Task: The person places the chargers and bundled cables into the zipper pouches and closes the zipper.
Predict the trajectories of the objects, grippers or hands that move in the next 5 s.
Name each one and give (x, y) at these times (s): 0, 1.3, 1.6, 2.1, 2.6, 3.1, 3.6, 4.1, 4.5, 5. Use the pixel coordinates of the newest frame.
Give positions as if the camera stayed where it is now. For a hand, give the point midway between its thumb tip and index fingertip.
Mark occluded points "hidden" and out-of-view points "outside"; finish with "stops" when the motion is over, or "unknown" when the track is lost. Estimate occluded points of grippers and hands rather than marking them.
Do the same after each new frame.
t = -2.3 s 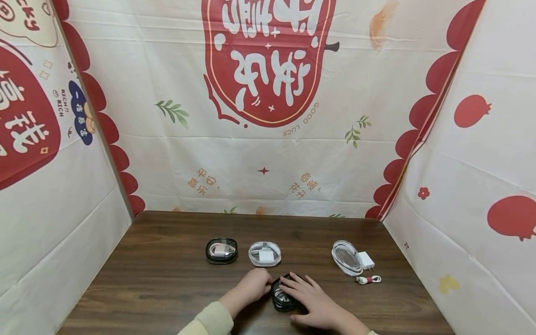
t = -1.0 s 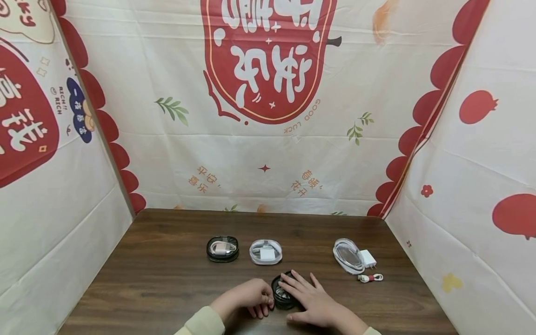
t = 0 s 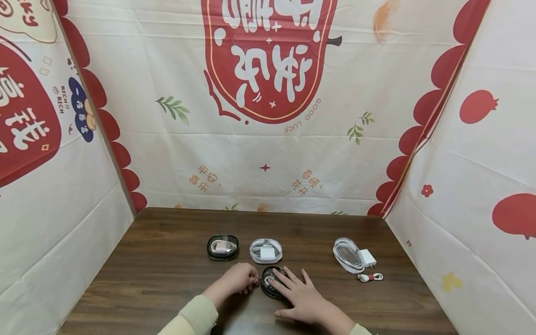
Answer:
left hand: (265, 284) (268, 295) (266, 287) (266, 283) (268, 291) (274, 302) (265, 288) (266, 281) (264, 286) (263, 293)

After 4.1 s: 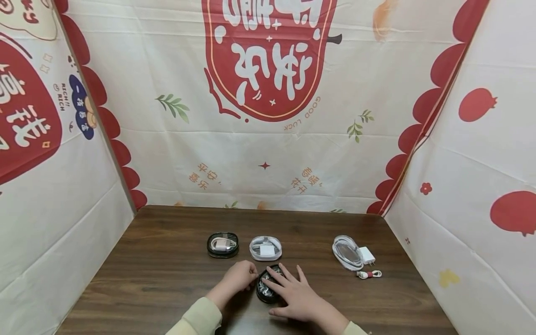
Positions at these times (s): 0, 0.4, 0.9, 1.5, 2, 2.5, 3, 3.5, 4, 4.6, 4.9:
left hand: (266, 278) (264, 283) (263, 290) (262, 296) (263, 281) (261, 281) (265, 291) (269, 294) (265, 284) stops

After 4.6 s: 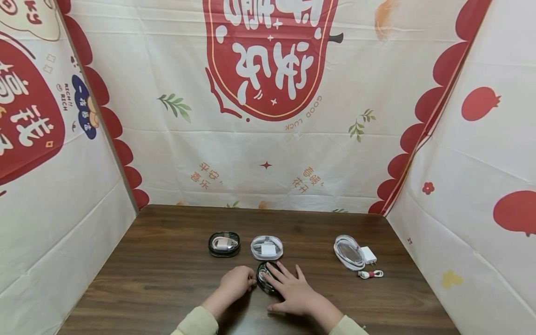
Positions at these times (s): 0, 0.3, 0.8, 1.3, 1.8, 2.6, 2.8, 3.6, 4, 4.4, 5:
black zipper pouch with clear lid: (272, 278) (273, 278) (273, 278) (273, 280) (274, 279) (282, 282) (285, 282) (303, 271) (305, 261) (305, 254) (304, 249)
left hand: (262, 285) (264, 286) (267, 287) (266, 281) (274, 298) (280, 288) (284, 285) (298, 271) (303, 262) (302, 251) (303, 246)

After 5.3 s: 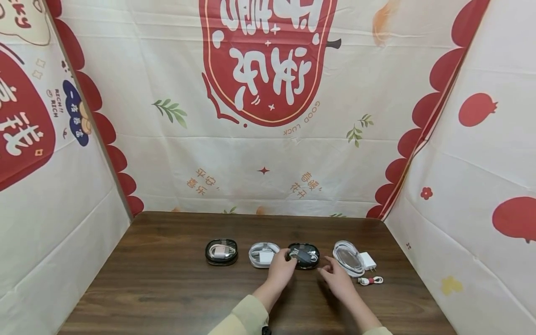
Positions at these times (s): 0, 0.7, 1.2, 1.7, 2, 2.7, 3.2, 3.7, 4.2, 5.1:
white zipper pouch with clear lid: (348, 258) (347, 257) (347, 257) (346, 257) (346, 264) (325, 285) (302, 296) (290, 292) (284, 292) (281, 290)
left hand: (302, 254) (325, 276) (330, 280) (326, 275) (324, 273) (310, 273) (298, 279) (283, 277) (277, 273) (278, 270)
right hand: (331, 263) (358, 260) (358, 259) (358, 258) (357, 264) (341, 282) (318, 289) (305, 282) (298, 287) (310, 280)

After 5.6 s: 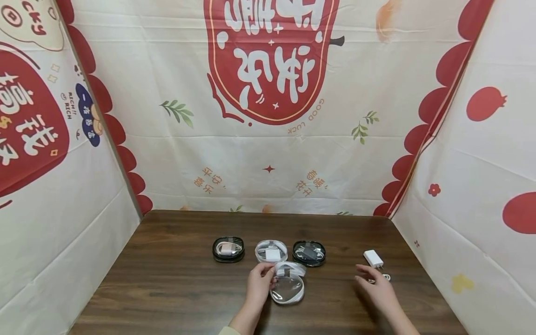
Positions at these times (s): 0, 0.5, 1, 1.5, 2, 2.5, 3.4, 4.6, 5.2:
bundled white cable with red tie: (379, 278) (379, 278) (377, 279) (371, 280) (360, 280) (336, 286) (300, 282) (290, 279) (290, 279)
right hand: (364, 271) (389, 271) (388, 278) (387, 283) (377, 284) (353, 286) (318, 280) (325, 276) (374, 261)

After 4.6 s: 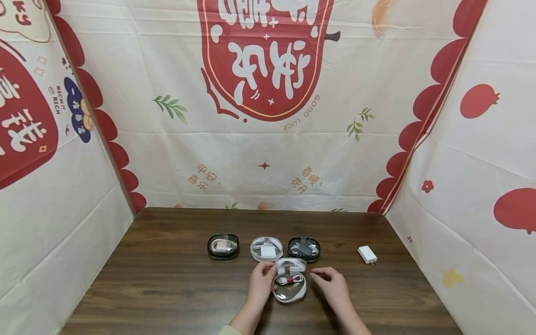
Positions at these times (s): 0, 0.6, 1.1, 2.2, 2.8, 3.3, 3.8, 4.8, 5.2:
white wall charger: (367, 254) (367, 254) (367, 254) (352, 263) (326, 272) (297, 286) (285, 287) stops
right hand: (320, 272) (368, 257) (381, 257) (367, 266) (340, 275) (310, 286) (297, 287) (306, 284) (304, 274)

